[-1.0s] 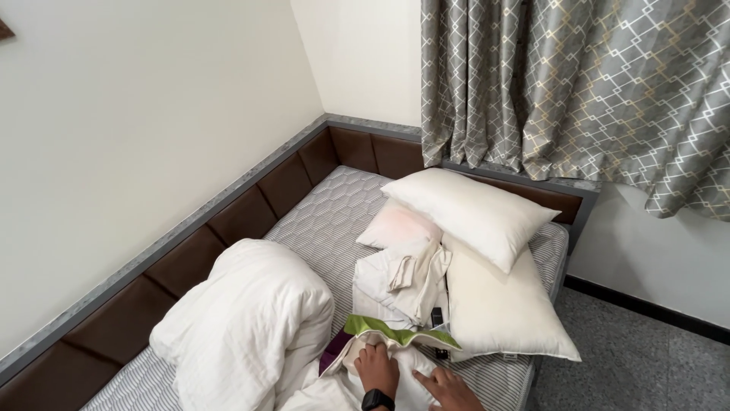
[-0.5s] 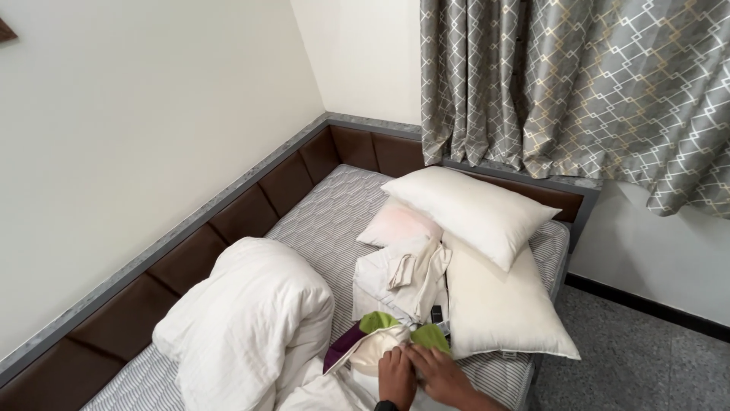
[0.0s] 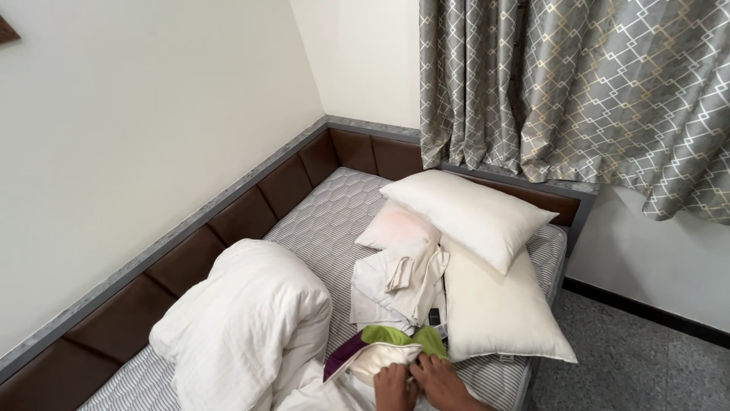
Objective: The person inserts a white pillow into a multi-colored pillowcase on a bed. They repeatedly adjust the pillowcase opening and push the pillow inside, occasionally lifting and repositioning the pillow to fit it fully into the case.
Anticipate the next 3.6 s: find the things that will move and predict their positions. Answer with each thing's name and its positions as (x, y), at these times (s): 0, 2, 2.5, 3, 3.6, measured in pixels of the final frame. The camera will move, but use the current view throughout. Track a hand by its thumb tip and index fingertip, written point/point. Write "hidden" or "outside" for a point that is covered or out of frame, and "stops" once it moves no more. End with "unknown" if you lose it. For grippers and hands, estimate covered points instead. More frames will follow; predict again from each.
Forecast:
green, purple and cream pillowcase: (386, 352) (418, 361) (425, 348) (441, 339) (432, 342)
small white pillow: (423, 404) (432, 396) (431, 395) (439, 394) (423, 397)
right hand: (423, 385)/(413, 367) (473, 370)/(471, 354) (445, 370)/(444, 348) (398, 350)/(400, 324) (432, 386)/(427, 379)

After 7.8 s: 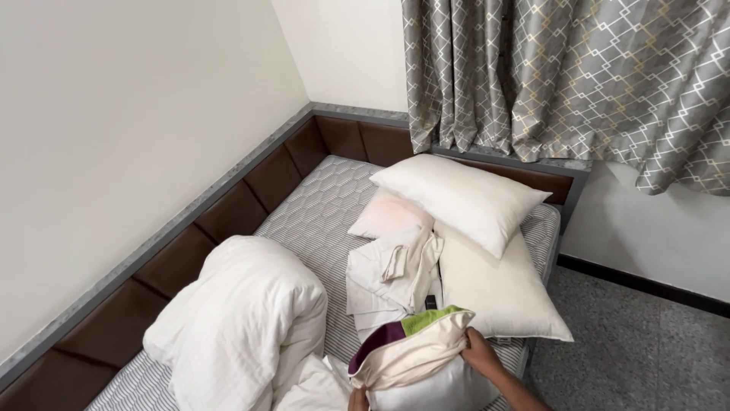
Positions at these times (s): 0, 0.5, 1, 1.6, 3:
right hand: (463, 347)/(462, 334) (457, 351)/(459, 334) (476, 334)/(481, 323) (456, 336)/(461, 327) (470, 337)/(476, 329)

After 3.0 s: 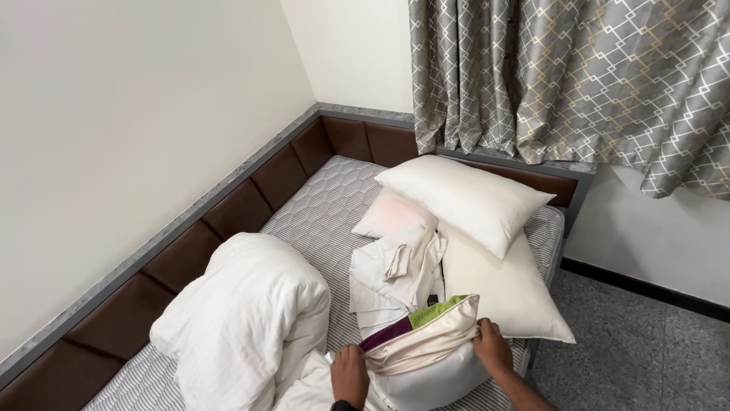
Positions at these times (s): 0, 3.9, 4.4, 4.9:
green, purple and cream pillowcase: (419, 335) (439, 349) (435, 354) (423, 350)
right hand: (473, 333)/(478, 325) (465, 375)/(468, 363) (461, 383)/(460, 371) (459, 385)/(457, 383)

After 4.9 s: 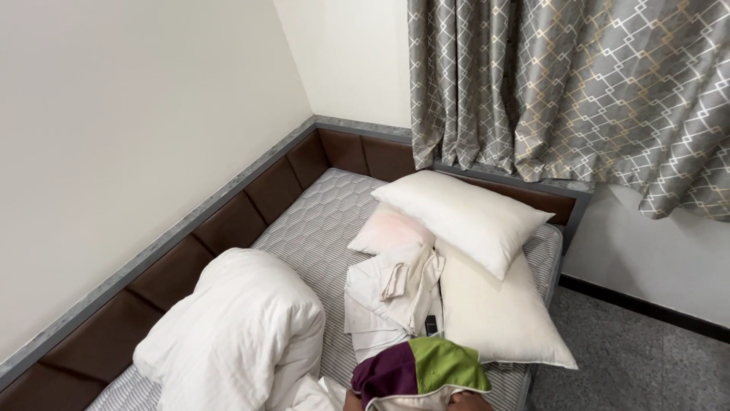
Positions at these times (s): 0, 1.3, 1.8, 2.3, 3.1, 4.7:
green, purple and cream pillowcase: (417, 372) hidden (411, 370) (405, 370) (414, 348) (416, 359)

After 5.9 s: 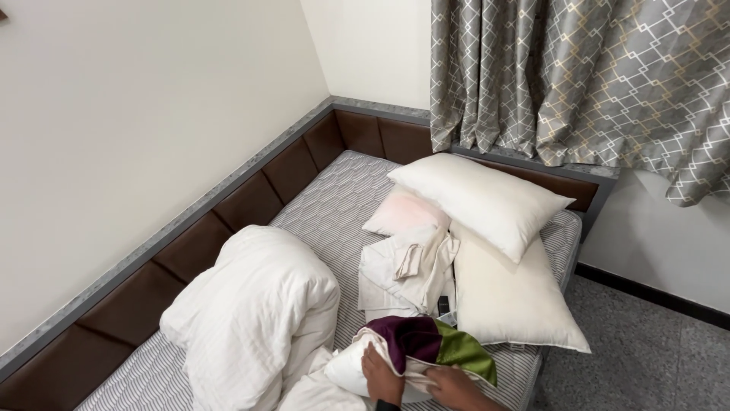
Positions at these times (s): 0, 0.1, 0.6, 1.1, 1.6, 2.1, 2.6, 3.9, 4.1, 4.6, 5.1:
green, purple and cream pillowcase: (431, 347) (423, 348) (428, 330) (414, 353) (386, 372) (375, 356) (388, 339) (413, 342) (401, 332) (381, 353) (377, 357)
small white pillow: (376, 377) (381, 376) (410, 382) (431, 394) (419, 397) (430, 387) (430, 397) (438, 396) (432, 381) (427, 390) (428, 390)
left hand: (403, 360)/(368, 341) (395, 360)/(366, 344) (394, 353)/(383, 339) (388, 393)/(383, 381) outside (424, 370)/(413, 351) (417, 360)/(416, 344) (396, 395)/(391, 379) (401, 389)/(388, 365) (397, 381)/(395, 372) (384, 392)/(379, 384)
right hand: (430, 389)/(426, 380) (441, 389)/(432, 376) (464, 357)/(467, 348) (463, 342)/(478, 311) (436, 338)/(431, 321) (431, 310)/(437, 318) (433, 315)/(439, 328) (462, 332)/(469, 321) (453, 320)/(457, 314) (434, 343)/(442, 331) (439, 360)/(442, 334)

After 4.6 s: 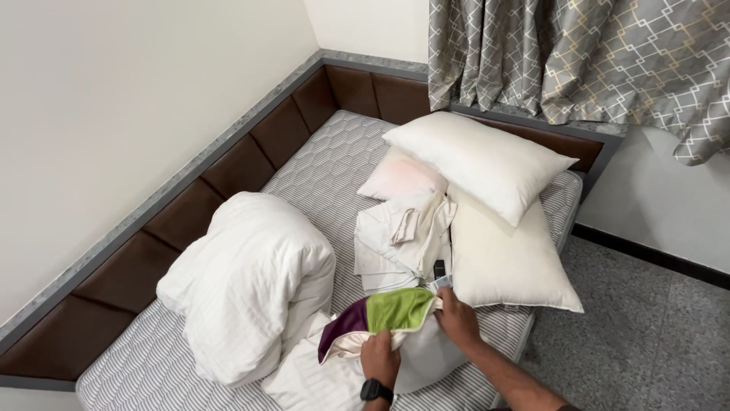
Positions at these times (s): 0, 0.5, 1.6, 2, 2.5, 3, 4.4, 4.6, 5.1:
green, purple and cream pillowcase: (376, 320) (372, 324) (419, 302) (407, 301) (380, 322) (380, 332) (382, 308) stops
small white pillow: (422, 354) (423, 353) (447, 335) (435, 334) (439, 340) (441, 349) (428, 346) stops
left hand: (393, 346)/(391, 338) (381, 356)/(375, 349) (389, 329)/(384, 326) (391, 317)/(381, 323) (402, 327)/(392, 320) (399, 326)/(396, 327) (373, 315)/(367, 308) (351, 301)/(361, 294) (354, 297)/(364, 295)
right hand: (429, 309)/(437, 297) (434, 325)/(437, 300) (448, 327)/(446, 297) (437, 332)/(441, 300) (421, 324)/(421, 320) (471, 355)/(467, 314) (437, 303)/(438, 296) stops

